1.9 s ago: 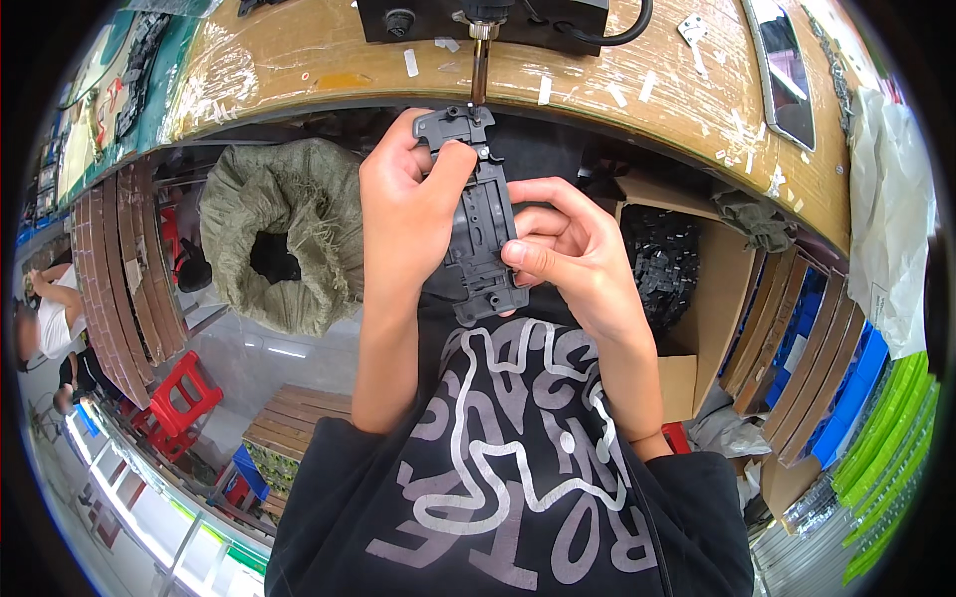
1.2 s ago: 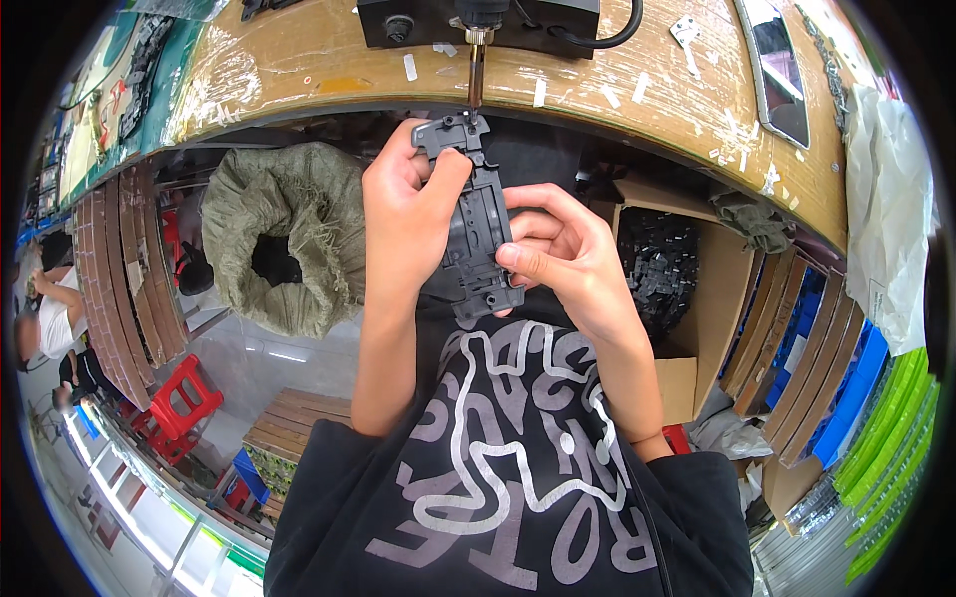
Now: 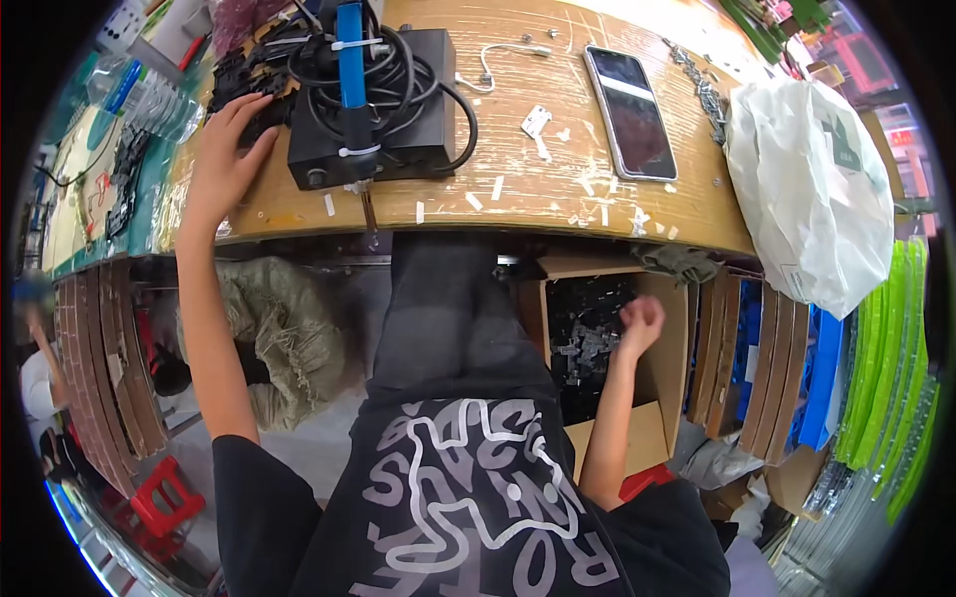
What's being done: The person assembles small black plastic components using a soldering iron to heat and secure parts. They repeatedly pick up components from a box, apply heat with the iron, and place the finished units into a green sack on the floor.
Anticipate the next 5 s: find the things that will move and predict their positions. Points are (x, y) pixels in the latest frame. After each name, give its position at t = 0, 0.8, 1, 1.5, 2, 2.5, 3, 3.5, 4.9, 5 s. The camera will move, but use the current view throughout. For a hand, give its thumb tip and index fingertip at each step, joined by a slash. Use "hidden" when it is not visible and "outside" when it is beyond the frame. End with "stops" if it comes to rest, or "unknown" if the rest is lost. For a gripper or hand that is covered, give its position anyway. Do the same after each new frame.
black plastic chassis: (261, 116) (238, 280) (323, 319) (362, 329) (372, 346) (381, 350) (387, 360) (406, 410) (391, 320) (390, 320)
small metal clip: hidden hidden hidden (565, 255) (475, 322) (476, 322) (479, 324) hidden hidden hidden
left hand: (270, 128)/(270, 96) (196, 263)/(231, 252) (305, 320)/(327, 304) (376, 345)/(368, 307) (378, 358)/(360, 340) (379, 363)/(365, 358) (387, 380)/(365, 363) (405, 319)/(451, 356) (379, 269)/(378, 259) (378, 269)/(378, 259)
right hand: (636, 305)/(648, 301) (688, 62)/(685, 58) (683, 58)/(682, 53) (575, 255)/(575, 241) (481, 337)/(488, 319) (484, 330)/(499, 304) (482, 332)/(483, 306) (472, 341)/(464, 329) (417, 351)/(414, 308) (417, 351)/(414, 307)

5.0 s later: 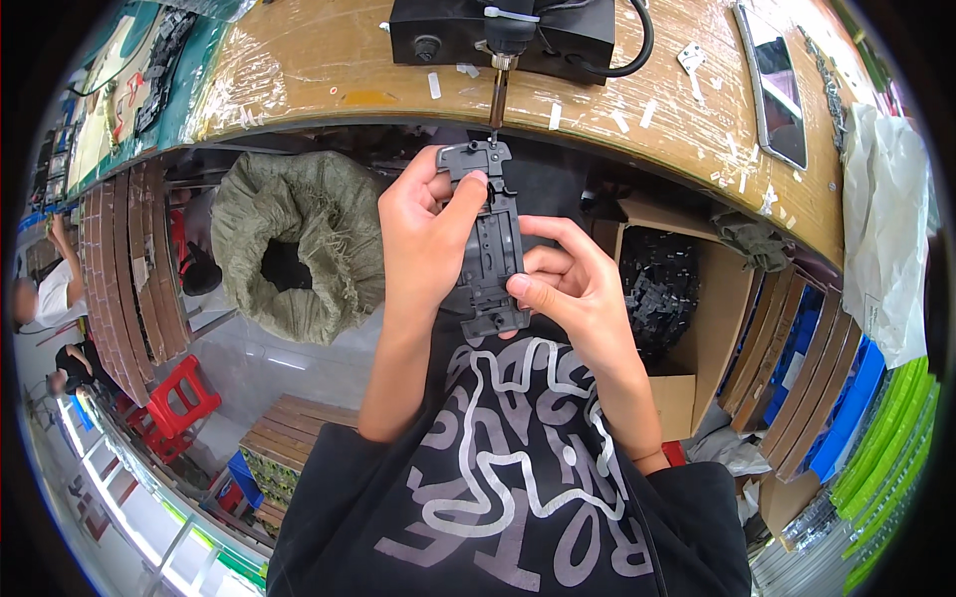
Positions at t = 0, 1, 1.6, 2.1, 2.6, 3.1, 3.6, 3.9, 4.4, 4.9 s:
black plastic chassis: (487, 239) (482, 230) (487, 232) (488, 229) (489, 226) (488, 227) (516, 224) hidden hidden hidden
left hand: (481, 175)/(481, 163) (475, 170)/(479, 158) (479, 167)/(479, 153) (480, 162)/(481, 148) (480, 162)/(483, 152) (481, 165)/(482, 152) (473, 171)/(463, 159) (314, 30)/(311, 32) outside outside
right hand: (516, 282)/(516, 228) (509, 268)/(512, 221) (515, 270)/(517, 221) (518, 266)/(516, 216) (518, 264)/(517, 215) (517, 267)/(516, 218) (547, 264)/(553, 222) (662, 268)/(673, 258) (767, 280)/(775, 280) (802, 37)/(808, 34)

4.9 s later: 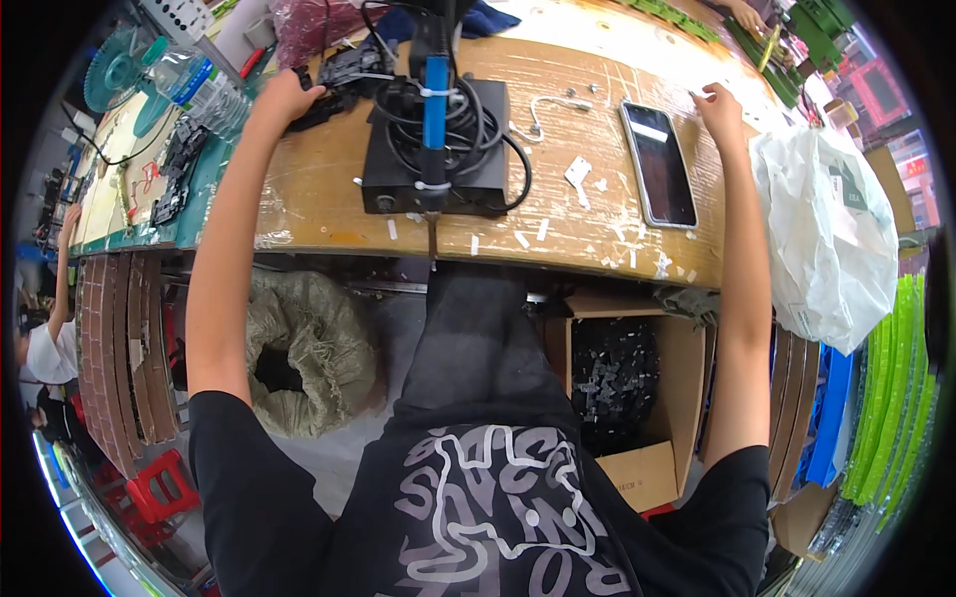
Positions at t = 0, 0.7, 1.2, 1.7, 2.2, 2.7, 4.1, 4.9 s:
black plastic chassis: (309, 81) (252, 110) (465, 335) (520, 355) (520, 367) (517, 369) (443, 342) (442, 337)
small metal clip: hidden (695, 98) (589, 287) (581, 312) (555, 335) (553, 337) hidden hidden
left hand: (321, 88)/(288, 85) (239, 107)/(252, 93) (469, 370)/(475, 335) (521, 386)/(521, 363) (519, 396)/(522, 374) (506, 396)/(513, 375) (430, 291)/(432, 287) (429, 284)/(431, 281)
right hand: (697, 100)/(703, 93) (710, 109)/(705, 99) (595, 293)/(596, 270) (584, 319)/(588, 307) (564, 336)/(562, 325) (560, 337)/(560, 327) (466, 359)/(461, 333) (466, 352)/(461, 326)

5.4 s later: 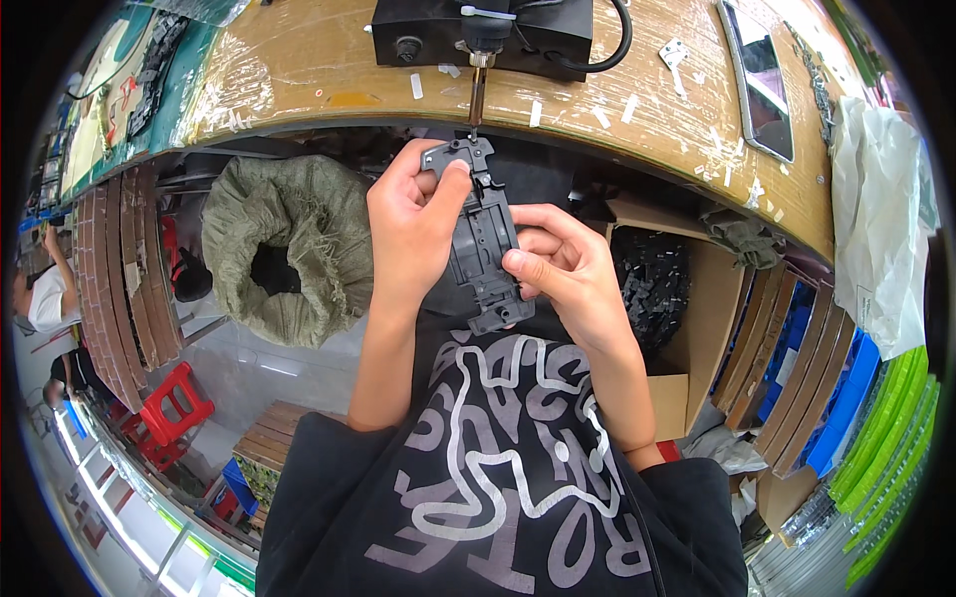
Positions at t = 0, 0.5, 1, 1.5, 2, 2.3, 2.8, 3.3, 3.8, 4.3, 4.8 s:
black plastic chassis: outside outside outside outside outside outside outside outside (235, 110) (496, 239) (536, 312)
left hand: (462, 163)/(465, 156) (462, 161)/(462, 154) (460, 152)/(460, 145) (456, 153)/(457, 144) (456, 149)/(457, 141) (461, 159)/(461, 151) (300, 9)/(290, 4) outside (190, 101)/(233, 82) (502, 276)/(498, 234) (540, 338)/(531, 314)
right hand: (508, 257)/(501, 221) (505, 254)/(498, 219) (507, 246)/(499, 213) (505, 248)/(494, 213) (505, 245)/(497, 211) (505, 251)/(498, 217) (660, 277)/(664, 280) (789, 229)/(789, 208) (791, 52)/(793, 51) (757, 128)/(756, 110) (594, 299)/(621, 277)

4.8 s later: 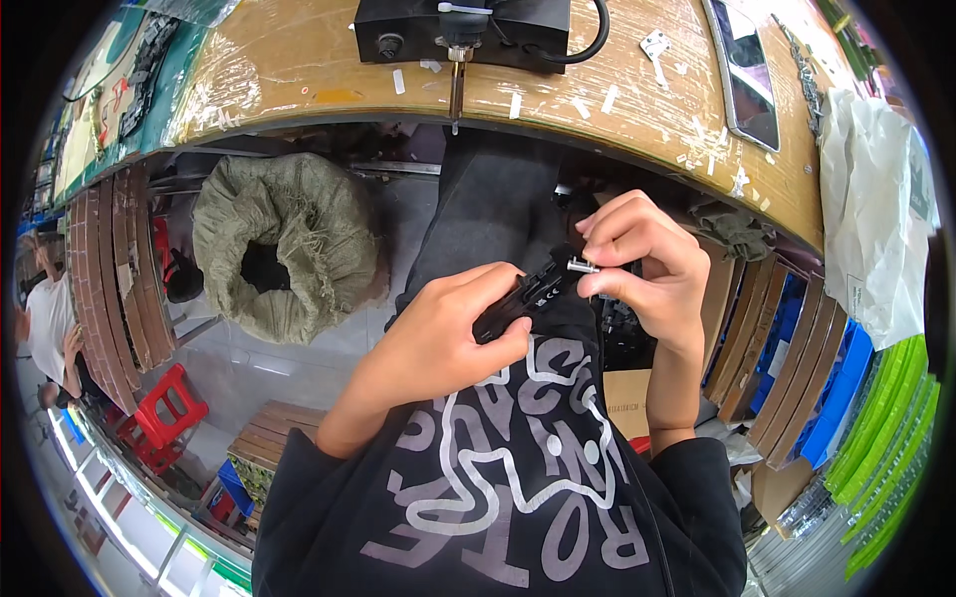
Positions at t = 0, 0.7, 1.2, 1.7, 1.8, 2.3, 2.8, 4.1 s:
black plastic chassis: (518, 300) (528, 308) (530, 301) (479, 328) (465, 331) (462, 256) (459, 229) (460, 226)
small metal clip: (583, 267) (576, 281) (568, 276) (551, 283) hidden hidden hidden hidden
left hand: (523, 326)/(514, 302) (519, 331)/(514, 312) (508, 325)/(506, 314) (504, 264)/(513, 280) (506, 264)/(521, 276) (452, 195)/(462, 188) (442, 159)/(445, 160) (444, 158)/(451, 151)
right hand: (576, 287)/(602, 264) (580, 288)/(600, 278) (573, 278)/(590, 270) (557, 286)/(559, 269) (549, 285)/(548, 271) (509, 222)/(512, 185) (490, 277)/(483, 239) (491, 270)/(487, 232)

